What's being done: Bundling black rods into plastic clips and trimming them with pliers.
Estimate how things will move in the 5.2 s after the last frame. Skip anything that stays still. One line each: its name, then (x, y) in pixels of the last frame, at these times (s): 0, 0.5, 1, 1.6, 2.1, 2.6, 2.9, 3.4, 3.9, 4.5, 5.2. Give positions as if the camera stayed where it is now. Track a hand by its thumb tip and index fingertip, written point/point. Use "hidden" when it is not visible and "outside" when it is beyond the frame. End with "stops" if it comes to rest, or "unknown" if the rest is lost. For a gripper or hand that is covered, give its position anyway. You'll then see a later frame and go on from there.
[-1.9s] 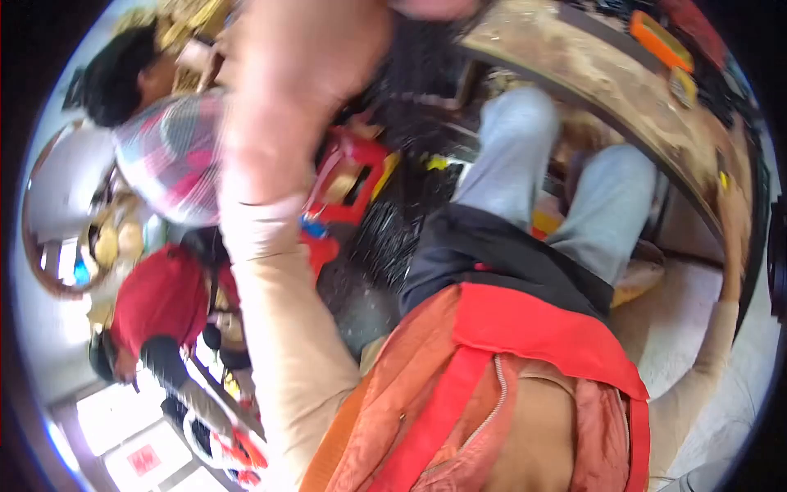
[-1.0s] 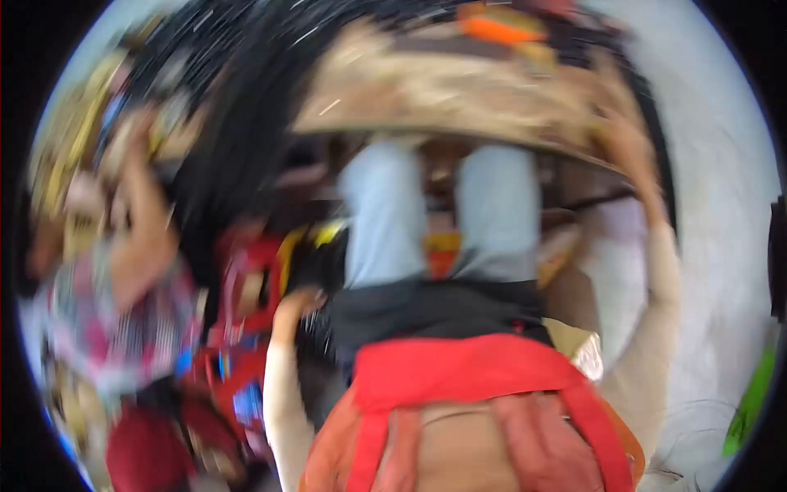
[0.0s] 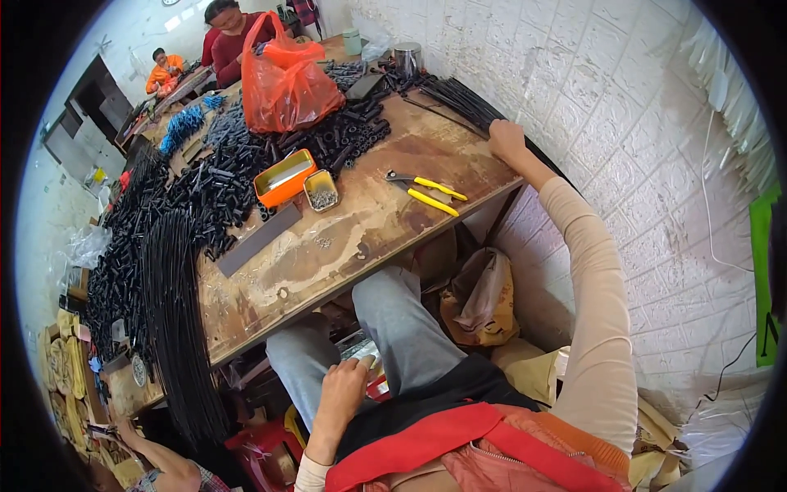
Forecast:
bundle of thin black rods: (492, 121) (490, 92) (479, 78) (457, 73) (357, 101) (223, 286) (231, 329) (244, 351) (230, 339) (238, 333) (274, 318)
left hand: (370, 373)/(372, 360) (362, 388)/(363, 374) (356, 396)/(356, 381) (363, 391)/(362, 375) (309, 302)/(318, 277) (248, 331)/(263, 319) (250, 368)/(270, 329) (244, 348)/(252, 325) (250, 364)/(255, 327) (221, 346)/(259, 320) (229, 275)/(263, 265)
right hand: (494, 136)/(497, 135) (492, 98)/(495, 99) (480, 83)/(483, 79) (435, 86)/(451, 89) (336, 71)/(338, 82) (197, 165)/(221, 181) (130, 181)/(133, 216) (218, 305)/(238, 305) (457, 108)/(452, 101) (188, 207)/(178, 222) (318, 374)/(308, 369)

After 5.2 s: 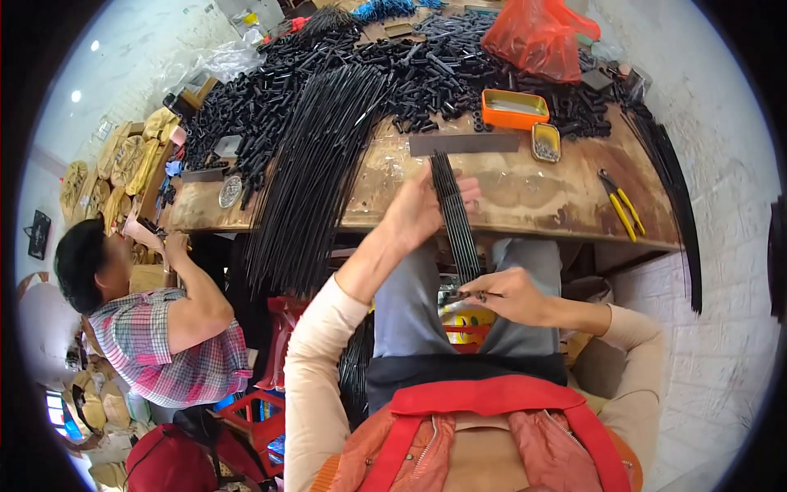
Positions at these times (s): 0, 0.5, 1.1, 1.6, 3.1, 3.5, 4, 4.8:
bundle of thin black rods: (456, 221) (460, 199) (461, 203) (462, 194) stops
thin metal wire: hidden hidden hidden hidden (488, 159) (489, 160) (477, 166) (470, 168)
left hand: (425, 156)/(463, 168) (435, 212)/(451, 197) (454, 182)/(460, 156) (465, 207)/(467, 182) (465, 171)/(471, 158) (464, 170)/(470, 158) (467, 181)/(471, 161) (467, 186)/(472, 163)
right hand: (471, 298)/(462, 287) (455, 234)/(450, 224) (455, 232)/(447, 223) (477, 218)/(468, 198) (529, 183)/(485, 153) (531, 177)/(482, 152) (520, 181)/(497, 158) (538, 178)/(513, 159)

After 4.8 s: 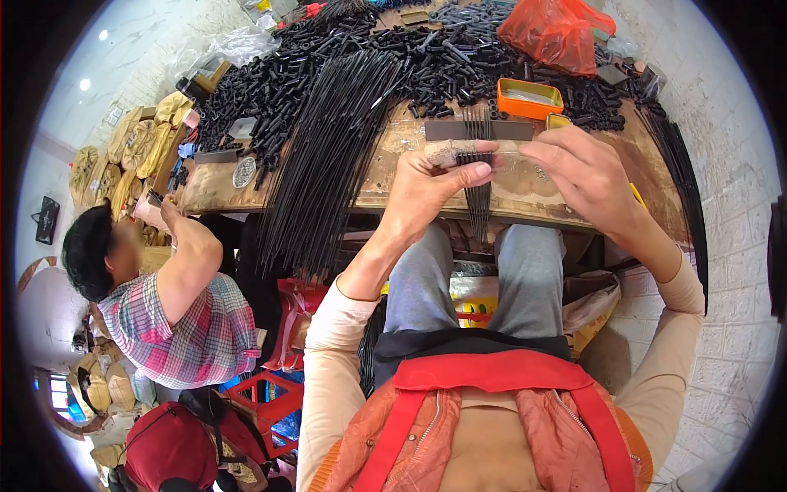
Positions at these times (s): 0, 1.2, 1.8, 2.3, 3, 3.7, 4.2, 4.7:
thin metal wire: (489, 153) (483, 231) (495, 241) (494, 240) (495, 229) (496, 231) (502, 229) (496, 222)
thin metal wire: hidden (527, 96) (487, 115) (485, 115) (490, 116) (483, 114) (472, 111) (475, 109)
left hand: (486, 169)/(492, 148) (477, 228)/(505, 180) (479, 223)/(505, 178) (477, 224)/(504, 182) (492, 226)/(506, 181) (490, 226)/(506, 180) (482, 224)/(507, 179) (487, 230)/(508, 178)
right hand: (554, 167)/(532, 146) (538, 99)/(538, 97) (506, 127)/(493, 115) (505, 126)/(493, 116) (507, 119)/(505, 115) (504, 118)/(502, 115) (491, 115)/(489, 109) (531, 94)/(530, 91)

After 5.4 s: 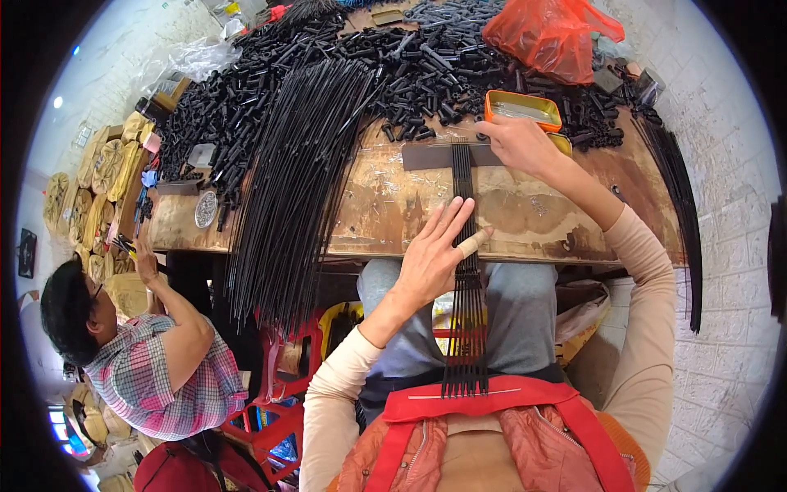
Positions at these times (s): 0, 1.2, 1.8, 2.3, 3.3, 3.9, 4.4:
bundle of thin black rods: (466, 271) (465, 274) (466, 275) (467, 275) (497, 225) (536, 206) (573, 284)
thin metal wire: (465, 395) (463, 404) (465, 402) (468, 402) hidden hidden (543, 367)
thin metal wire: (480, 132) (466, 139) (463, 140) (462, 140) hidden hidden hidden
left hand: (455, 260)/(489, 228) (452, 260)/(488, 229) (453, 257)/(492, 228) (450, 257)/(493, 229) (476, 173)/(478, 170) (521, 276)/(508, 292) (529, 278)/(538, 235)
right hand: (492, 141)/(486, 133) (493, 145)/(477, 137) (487, 142)/(479, 137) (481, 142)/(478, 137) (479, 257)/(464, 248) (676, 175)/(683, 98) (646, 69)/(622, 155)

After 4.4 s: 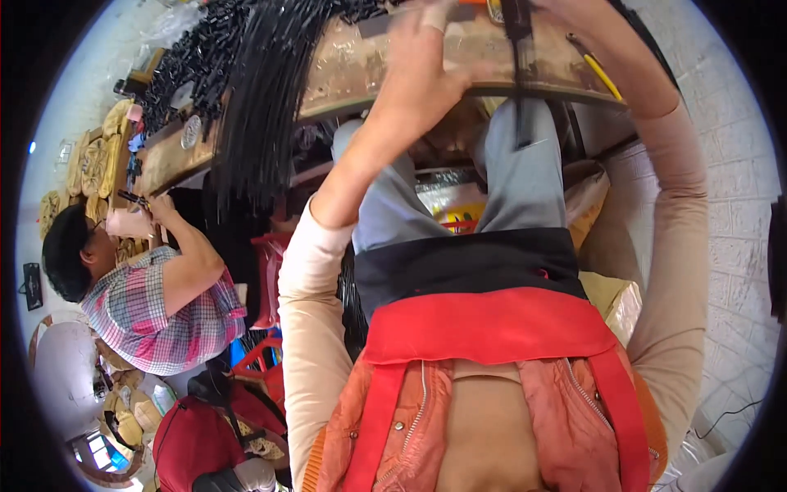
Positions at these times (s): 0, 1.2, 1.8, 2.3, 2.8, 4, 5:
bundle of thin black rods: (519, 43) (446, 120) (447, 121) (430, 119) (446, 196) stops
thin metal wire: hidden hidden hidden hidden (417, 142) (432, 130) (428, 133)
thin metal wire: hidden hidden hidden hidden (413, 136) (431, 122) (426, 125)
black plastic clips: hidden outside (378, 4) (407, 35) (355, 121) (364, 130) (369, 143)
left hand: (480, 55)/(470, 14) outside (388, 3)/outside (434, 35)/(435, 28) (369, 118)/(374, 109) (377, 121)/(380, 120) (386, 131)/(394, 127)

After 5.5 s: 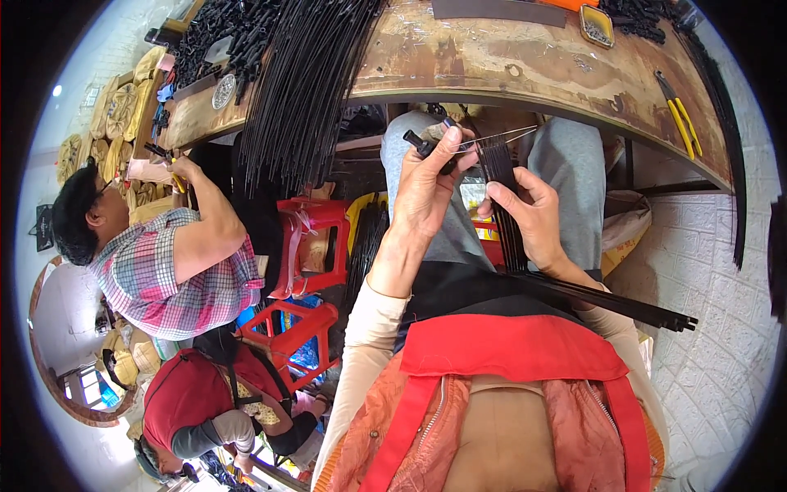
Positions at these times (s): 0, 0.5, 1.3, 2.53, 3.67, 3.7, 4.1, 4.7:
bundle of thin black rods: (507, 221) (507, 220) (506, 221) (503, 228) (503, 238) (504, 235) (505, 239) (501, 218)
black plastic clips: (429, 140) (429, 136) (429, 142) (429, 160) (441, 170) (442, 171) (452, 170) (453, 164)
left hand: (452, 132)/(457, 130) (453, 129)/(458, 130) (458, 134)/(458, 129) (461, 158)/(461, 133) (461, 166)/(484, 160) (462, 167)/(485, 160) (466, 169)/(489, 158) (469, 159)/(484, 140)
right hand: (492, 187)/(489, 188) (491, 186)/(490, 187) (488, 186)/(487, 185) (488, 182)/(477, 179) (488, 193)/(477, 184) (489, 192)/(479, 183) (491, 197)/(478, 186) (491, 186)/(480, 175)

